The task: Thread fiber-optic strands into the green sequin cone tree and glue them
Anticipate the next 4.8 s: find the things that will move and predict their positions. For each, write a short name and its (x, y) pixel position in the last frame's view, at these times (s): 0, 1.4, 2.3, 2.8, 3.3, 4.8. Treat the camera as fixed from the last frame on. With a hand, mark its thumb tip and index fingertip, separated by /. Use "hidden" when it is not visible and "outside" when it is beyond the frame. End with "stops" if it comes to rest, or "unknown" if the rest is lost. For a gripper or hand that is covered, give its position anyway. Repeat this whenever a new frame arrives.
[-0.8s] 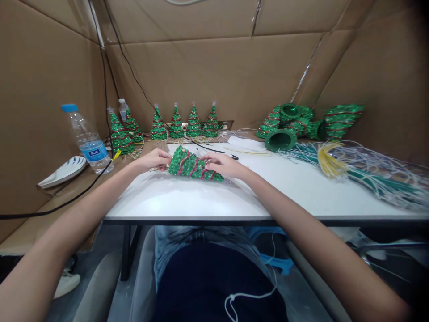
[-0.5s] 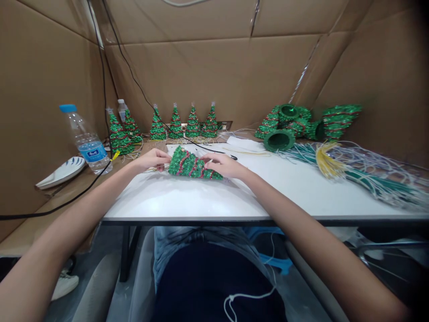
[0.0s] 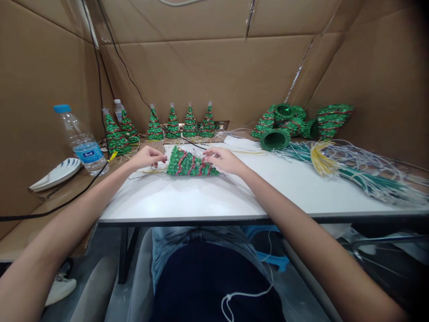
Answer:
thin yellow-white fiber strand: hidden hidden (204, 157) (201, 158) (197, 164) (185, 159)

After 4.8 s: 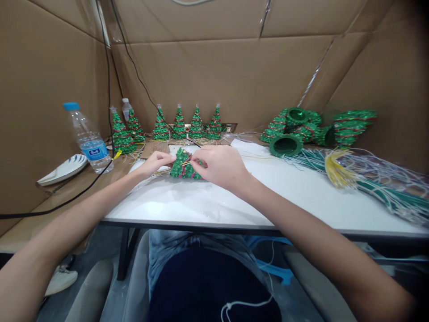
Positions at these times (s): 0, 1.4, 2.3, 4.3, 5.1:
right hand: (195, 158)/(196, 163) (184, 165)/(184, 167) (188, 170)/(188, 171) (193, 167)/(191, 170) (192, 167)/(188, 171)

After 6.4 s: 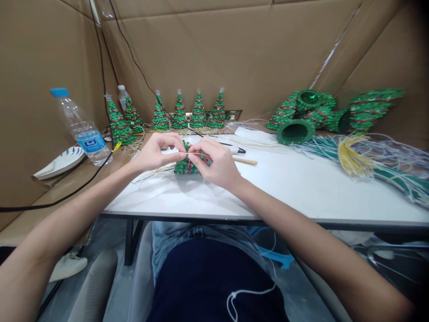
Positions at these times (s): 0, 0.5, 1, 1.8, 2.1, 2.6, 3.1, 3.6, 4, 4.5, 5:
thin yellow-white fiber strand: (190, 153) (187, 153) (187, 152) (191, 150) (191, 151) (192, 151) (190, 149) (192, 148) (193, 148) (198, 159) (199, 159)
left hand: (190, 159)/(185, 158) (186, 158)/(184, 157) (185, 156)/(184, 155) (188, 154)/(189, 154) (192, 156)/(188, 161) (191, 156)/(189, 156) (187, 151)/(185, 156) (191, 152)/(190, 151) (189, 151)/(191, 153) (173, 140)/(175, 149) (180, 148)/(178, 159)
right hand: (192, 155)/(192, 158) (192, 155)/(187, 157) (194, 154)/(187, 155) (194, 151)/(192, 154) (193, 151)/(193, 156) (194, 150)/(194, 154) (192, 151)/(192, 154) (195, 148)/(197, 151) (195, 148)/(197, 153) (200, 159)/(199, 164) (201, 159)/(200, 164)

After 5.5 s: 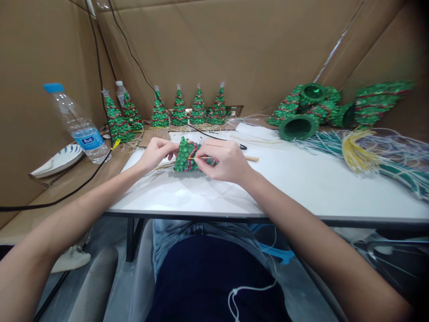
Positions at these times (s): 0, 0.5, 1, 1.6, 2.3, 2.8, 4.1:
left hand: (179, 145)/(177, 158) (183, 147)/(174, 160) (184, 149)/(176, 160) stops

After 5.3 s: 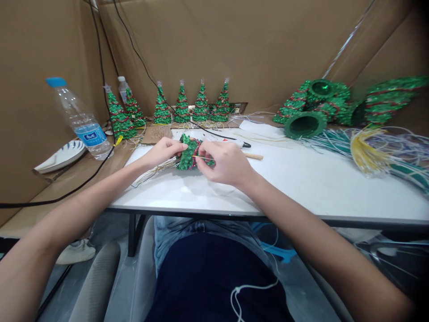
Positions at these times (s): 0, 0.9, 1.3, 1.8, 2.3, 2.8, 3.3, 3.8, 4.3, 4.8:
thin yellow-white fiber strand: (200, 157) (200, 163) (200, 164) (198, 162) (198, 161) (200, 158) (200, 162) (202, 164) (201, 165) (209, 177)
left hand: (188, 146)/(176, 157) (191, 154)/(175, 162) (190, 150)/(180, 160) (190, 149)/(180, 159) (191, 148)/(180, 158) (190, 147)/(179, 160) (193, 150)/(180, 161) (195, 152)/(173, 158) (194, 151)/(176, 160) (180, 162)/(184, 166)
right hand: (199, 158)/(200, 159) (198, 162)/(200, 168) (197, 161)/(198, 167) (197, 160)/(197, 166) (196, 159)/(196, 164) (199, 158)/(201, 165) (197, 162)/(200, 167) (199, 164)/(202, 169) (198, 165)/(199, 171) (207, 152)/(202, 144)

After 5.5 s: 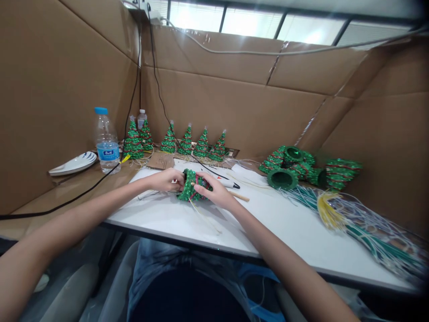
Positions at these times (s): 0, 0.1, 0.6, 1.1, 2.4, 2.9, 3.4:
thin yellow-white fiber strand: (200, 215) (198, 214) (194, 208) hidden (194, 200) stops
left hand: (182, 189)/(181, 192) (181, 187)/(180, 190) (170, 176)/(170, 179) (165, 178)/(169, 179) (179, 189)/(181, 194) stops
right hand: (194, 186)/(192, 175) (194, 186)/(192, 175) (194, 185)/(192, 174) (194, 185)/(192, 174) (196, 204)/(197, 204) (200, 202)/(199, 205) (197, 205)/(197, 210)

